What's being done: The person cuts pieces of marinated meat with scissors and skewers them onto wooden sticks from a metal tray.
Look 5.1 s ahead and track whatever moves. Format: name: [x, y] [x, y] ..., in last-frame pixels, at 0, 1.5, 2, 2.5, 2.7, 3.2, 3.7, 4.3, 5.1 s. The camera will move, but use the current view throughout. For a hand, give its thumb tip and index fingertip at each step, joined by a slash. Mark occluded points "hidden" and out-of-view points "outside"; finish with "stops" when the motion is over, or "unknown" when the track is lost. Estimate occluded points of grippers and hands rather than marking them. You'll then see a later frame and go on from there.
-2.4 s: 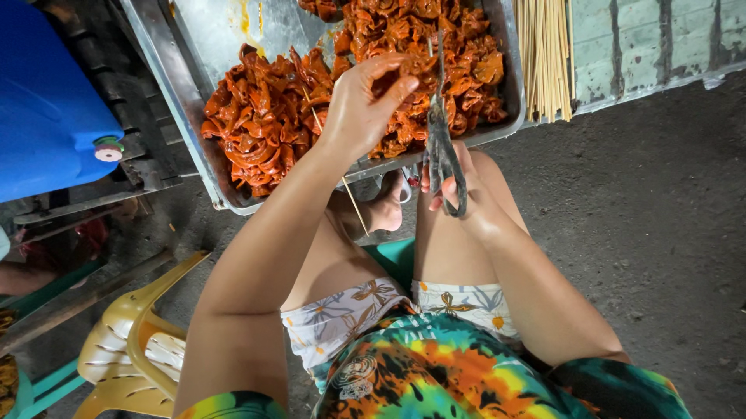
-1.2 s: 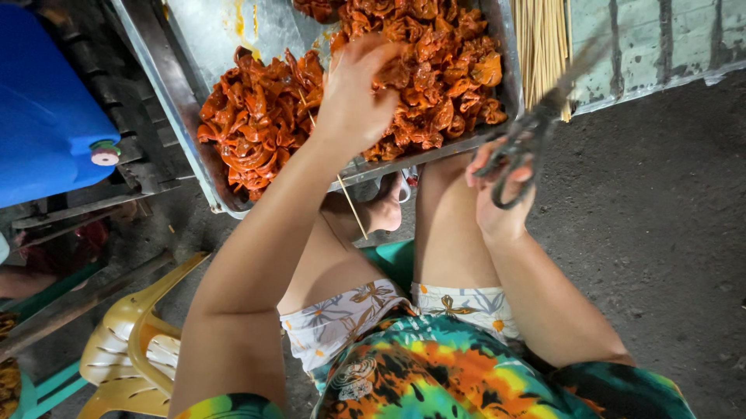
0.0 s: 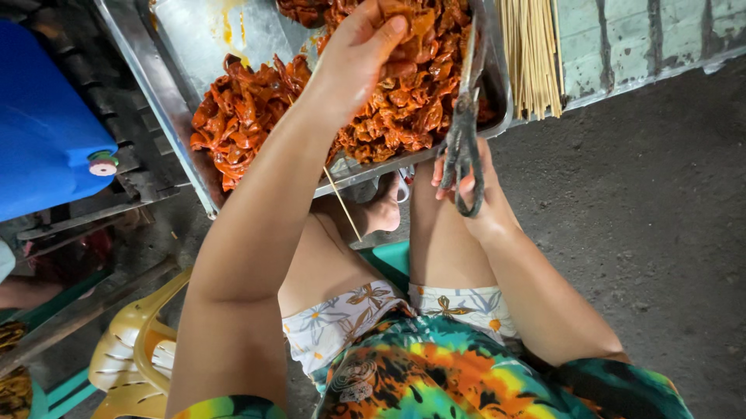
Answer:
black-handled metal scissors: [465, 111] [546, 95] [479, 112] [421, 121] [419, 120] [476, 112] [462, 111] [417, 124] [550, 90]
orange marinated meat strip: hidden hidden [384, 33] [394, 54] [405, 66] hidden hidden hidden hidden
orange marinated meat strip: hidden hidden hidden hidden hidden hidden [372, 11] [393, 69] hidden
left hand: [400, 20]/[411, 13] outside outside [401, 62]/[392, 36] [396, 81]/[397, 65] [383, 87]/[387, 73] outside [394, 78]/[394, 71] [422, 101]/[428, 88]
right hand: [474, 187]/[451, 146] [532, 170]/[497, 133] [458, 164]/[441, 150] [439, 194]/[419, 155] [432, 191]/[421, 159] [463, 158]/[467, 148] [474, 185]/[447, 146] [423, 186]/[424, 164] [529, 159]/[515, 129]

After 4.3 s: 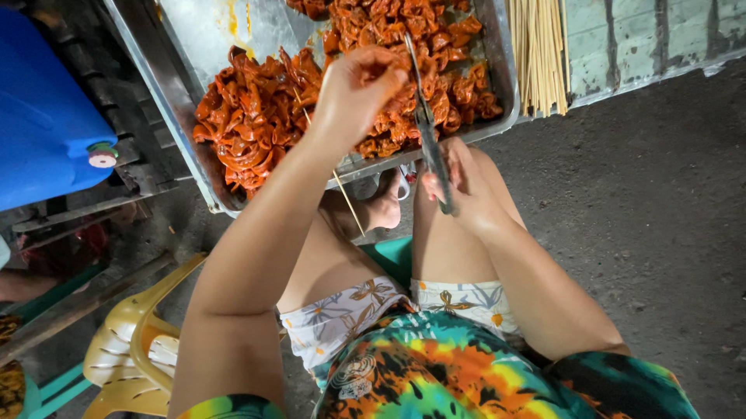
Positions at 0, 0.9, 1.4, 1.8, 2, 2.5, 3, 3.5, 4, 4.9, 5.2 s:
black-handled metal scissors: [424, 120] [560, 89] [559, 91] [547, 94] [521, 101] [430, 129] [478, 107] [539, 95] [532, 98] [543, 98] [538, 96]
orange marinated meat strip: hidden hidden hidden [441, 69] [423, 44] [415, 61] hidden hidden hidden hidden hidden
left hand: [404, 73]/[403, 65] [430, 98]/[435, 85] [428, 70]/[443, 51] [438, 74]/[446, 74] [424, 42]/[419, 21] [412, 70]/[411, 62] [408, 93]/[391, 49] [454, 79]/[460, 76] [411, 88]/[415, 65] [425, 10]/[410, 18] [415, 17]/[403, 10]
right hand: [430, 182]/[430, 160] [537, 157]/[522, 128] [538, 156]/[521, 127] [530, 165]/[514, 128] [523, 171]/[492, 131] [447, 199]/[424, 158] [487, 151]/[471, 134] [533, 159]/[505, 129] [529, 161]/[502, 133] [538, 167]/[504, 142] [534, 165]/[504, 139]

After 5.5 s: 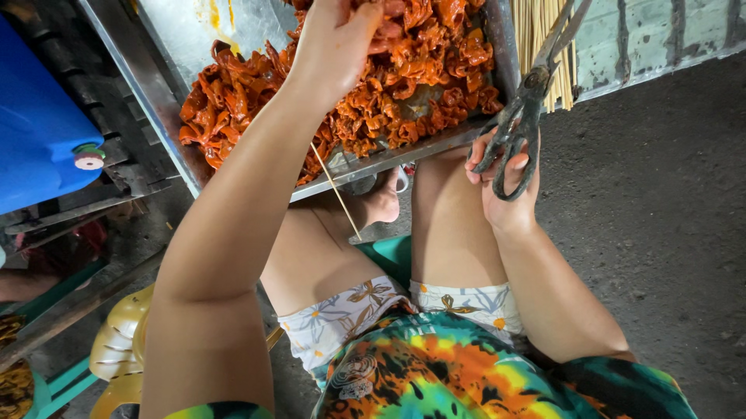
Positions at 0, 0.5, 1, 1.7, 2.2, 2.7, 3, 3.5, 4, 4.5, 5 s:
black-handled metal scissors: [533, 86] [535, 87] [533, 85] [528, 83] [503, 89] [501, 83] [503, 80] [473, 104] [464, 109] [512, 87] [421, 137]
orange marinated meat strip: hidden hidden hidden hidden hidden hidden hidden hidden hidden [385, 45] [380, 61]
left hand: outside [403, 97]/[396, 82] [387, 73]/[390, 49] [409, 76]/[410, 67] [379, 129]/[379, 79] [393, 127]/[397, 81] [407, 111]/[419, 100] [359, 90]/[363, 56] [414, 121]/[407, 106] [389, 56]/[371, 17] [379, 77]/[371, 50]
right hand: [528, 163]/[501, 128] [534, 154]/[500, 118] [530, 157]/[500, 126] [526, 156]/[497, 126] [478, 135]/[489, 117] [476, 140]/[486, 120] [476, 140]/[485, 120] [475, 182]/[464, 143] [467, 182]/[457, 135] [481, 151]/[495, 117] [446, 213]/[438, 174]

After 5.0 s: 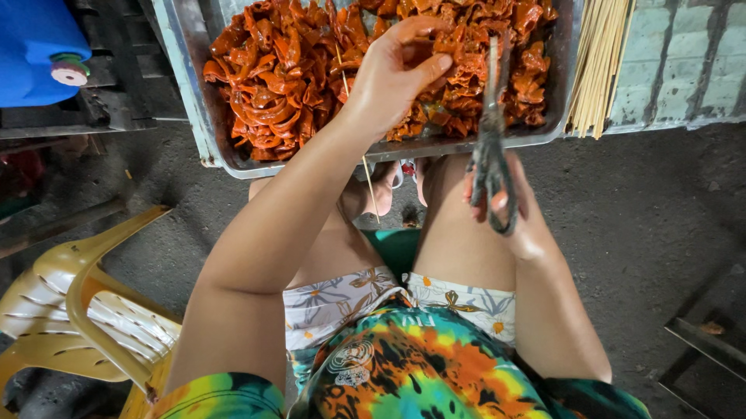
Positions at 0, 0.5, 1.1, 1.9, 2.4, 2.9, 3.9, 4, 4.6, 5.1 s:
black-handled metal scissors: [491, 126] [471, 134] [465, 129] [706, 90] [667, 72] [662, 39] [620, 63] stops
wooden skewer: [358, 134] [358, 134] [358, 134] [358, 134] [358, 134] [358, 134] [425, 82] [421, 78] [431, 79] [438, 70]
orange marinated meat strip: [452, 47] [458, 54] [444, 79] hidden hidden hidden hidden hidden hidden hidden
orange marinated meat piece: hidden hidden hidden hidden hidden hidden hidden hidden [365, 80] [405, 73]
left hand: [447, 62]/[446, 33] [450, 54]/[449, 50] [445, 78]/[441, 78] [526, 88]/[532, 75] [485, 94]/[483, 77] [422, 139]/[432, 117] [336, 115]/[338, 97] [358, 110]/[359, 100] [375, 92]/[376, 82] [381, 105]/[392, 78]
right hand: [504, 202]/[479, 169] [484, 211]/[465, 160] [454, 189]/[464, 168] [662, 152]/[655, 144] [635, 108]/[654, 109] [647, 69]/[667, 65] [447, 110]/[447, 98] [447, 110]/[447, 98] [455, 113]/[457, 99] [461, 105]/[464, 93]

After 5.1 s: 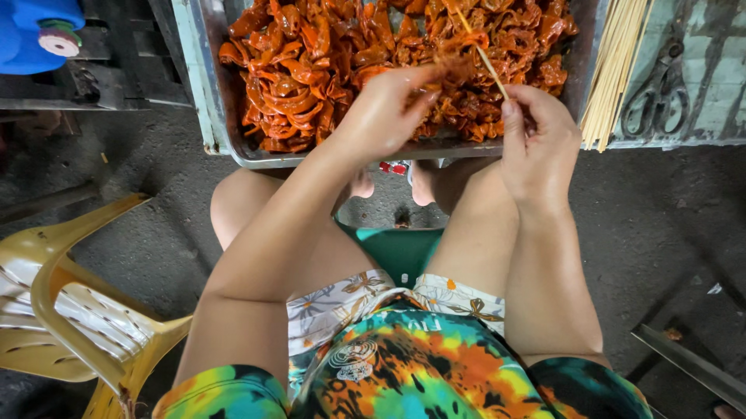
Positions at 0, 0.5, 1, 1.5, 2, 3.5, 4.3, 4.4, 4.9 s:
wooden skewer: [490, 65] [481, 74] [453, 99] [444, 95] [447, 96] [500, 84] stops
orange marinated meat piece: [452, 65] [411, 98] [397, 44] [415, 55] [424, 60] [490, 62] stops
left hand: [423, 96]/[436, 70] [404, 104]/[408, 85] [377, 36]/[388, 20] [402, 60]/[405, 46] [405, 62]/[410, 47] [443, 122]/[437, 129] [441, 137]/[448, 129] [449, 139]/[450, 129] [439, 125]/[452, 115]
right hand: [507, 102]/[512, 90] [503, 111]/[507, 94] [484, 135]/[482, 117] [475, 130]/[474, 111] [476, 128]/[474, 113] [516, 121]/[517, 107] [514, 122]/[514, 108] [514, 122]/[514, 108] [517, 120]/[518, 103]

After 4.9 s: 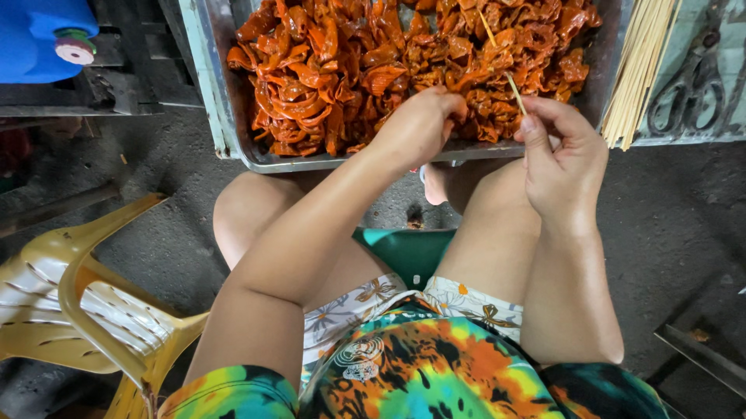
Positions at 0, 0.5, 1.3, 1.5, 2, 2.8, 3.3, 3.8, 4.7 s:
wooden skewer: [508, 76] [511, 74] [470, 101] [473, 101] [482, 92] [470, 95] [463, 95] [465, 92] [463, 98]
orange marinated meat piece: [499, 57] [500, 55] [459, 87] [463, 86] [472, 75] [461, 81] [454, 82] [456, 79] [453, 85]
orange marinated meat piece: hidden [463, 98] [429, 49] [449, 50] [462, 58] [453, 64] [444, 66] [447, 64] [445, 72]
orange marinated meat piece: hidden hidden hidden hidden [444, 116] [433, 40] [413, 32] [409, 38] [428, 48]
left hand: [445, 123]/[459, 113] [448, 127]/[451, 119] [421, 58]/[429, 35] [429, 75]/[437, 42] [439, 83]/[428, 52] [430, 66]/[427, 30] [418, 51]/[407, 38] [407, 50]/[398, 23] [414, 67]/[407, 29]
right hand: [526, 118]/[527, 101] [527, 117]/[527, 101] [501, 137]/[496, 122] [500, 136]/[497, 121] [507, 130]/[506, 114] [494, 133]/[495, 115] stops

